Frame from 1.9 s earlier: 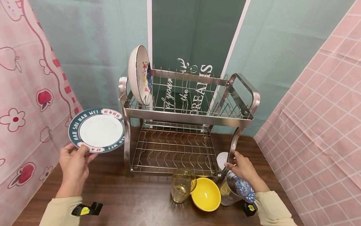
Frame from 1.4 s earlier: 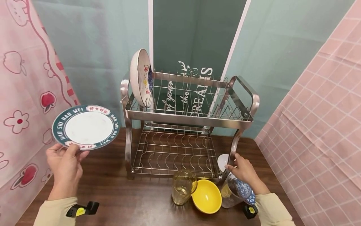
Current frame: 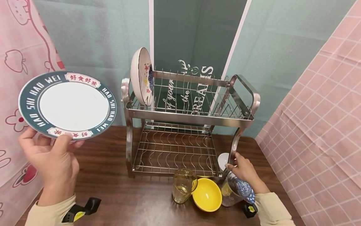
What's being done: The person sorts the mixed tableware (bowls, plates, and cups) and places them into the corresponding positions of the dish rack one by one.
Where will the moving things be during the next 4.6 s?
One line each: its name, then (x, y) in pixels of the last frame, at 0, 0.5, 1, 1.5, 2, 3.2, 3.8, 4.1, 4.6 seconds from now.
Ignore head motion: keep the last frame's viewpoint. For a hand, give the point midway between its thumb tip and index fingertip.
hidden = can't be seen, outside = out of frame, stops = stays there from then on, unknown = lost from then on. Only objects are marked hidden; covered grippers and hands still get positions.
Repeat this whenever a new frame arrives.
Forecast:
white plate with teal lettered rim: (69, 105) (60, 93) (63, 84) (66, 68) hidden (125, 59) (141, 61) (149, 65) (156, 71)
left hand: (55, 127) (48, 119) (53, 113) (61, 102) unknown

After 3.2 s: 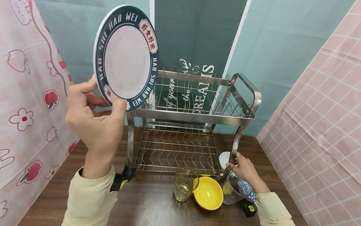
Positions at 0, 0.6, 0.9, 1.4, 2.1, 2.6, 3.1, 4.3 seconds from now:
white plate with teal lettered rim: (126, 58) (142, 60) (150, 64) (157, 70) (160, 74) (157, 74) (154, 74) (152, 76)
left hand: (106, 84) (124, 81) (137, 80) (147, 83) (152, 84) stops

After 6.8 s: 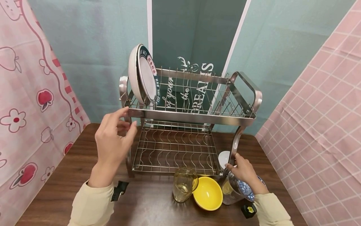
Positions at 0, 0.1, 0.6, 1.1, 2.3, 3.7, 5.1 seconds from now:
left hand: (132, 115) (130, 117) (128, 129) (125, 139) (131, 149) (133, 151) (133, 153)
right hand: (234, 165) (234, 165) (234, 165) (233, 165) (234, 165) (236, 163) (248, 176)

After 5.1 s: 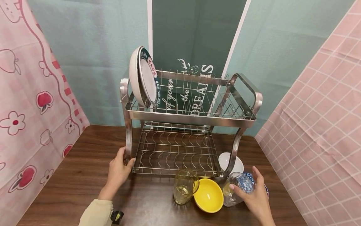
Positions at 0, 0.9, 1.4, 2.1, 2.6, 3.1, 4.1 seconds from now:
clear colorless tumbler: (235, 189) (234, 189) (235, 188) (238, 183) (237, 176) (230, 171) (200, 166)
left hand: (133, 155) (134, 158) (133, 158) (127, 153) (142, 160) (157, 166) (174, 174)
right hand: (249, 178) (244, 185) (244, 185) (248, 179) (246, 174) (238, 169) (209, 166)

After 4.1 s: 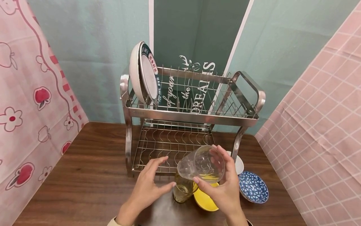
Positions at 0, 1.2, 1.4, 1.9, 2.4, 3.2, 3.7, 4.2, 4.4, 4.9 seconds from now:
clear colorless tumbler: (202, 165) (185, 168) (181, 167) (177, 164) (176, 162) (177, 163) (181, 159) (187, 156) (191, 153) (201, 148)
left hand: (175, 173) (177, 172) (175, 171) (169, 168) (169, 167) (172, 169) (171, 168) (157, 160) (149, 157) (138, 155)
right hand: (211, 166) (194, 167) (199, 167) (197, 168) (187, 166) (182, 160) (190, 158) (197, 157) (200, 156) (207, 151)

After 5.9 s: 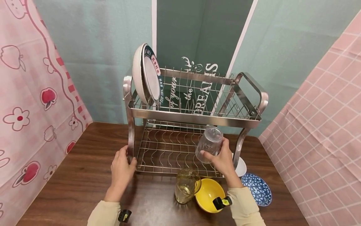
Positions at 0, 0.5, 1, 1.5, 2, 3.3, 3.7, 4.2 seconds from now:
right hand: (215, 146) (215, 141) (214, 139) (214, 138) (217, 140) (217, 137) (218, 139) (217, 146)

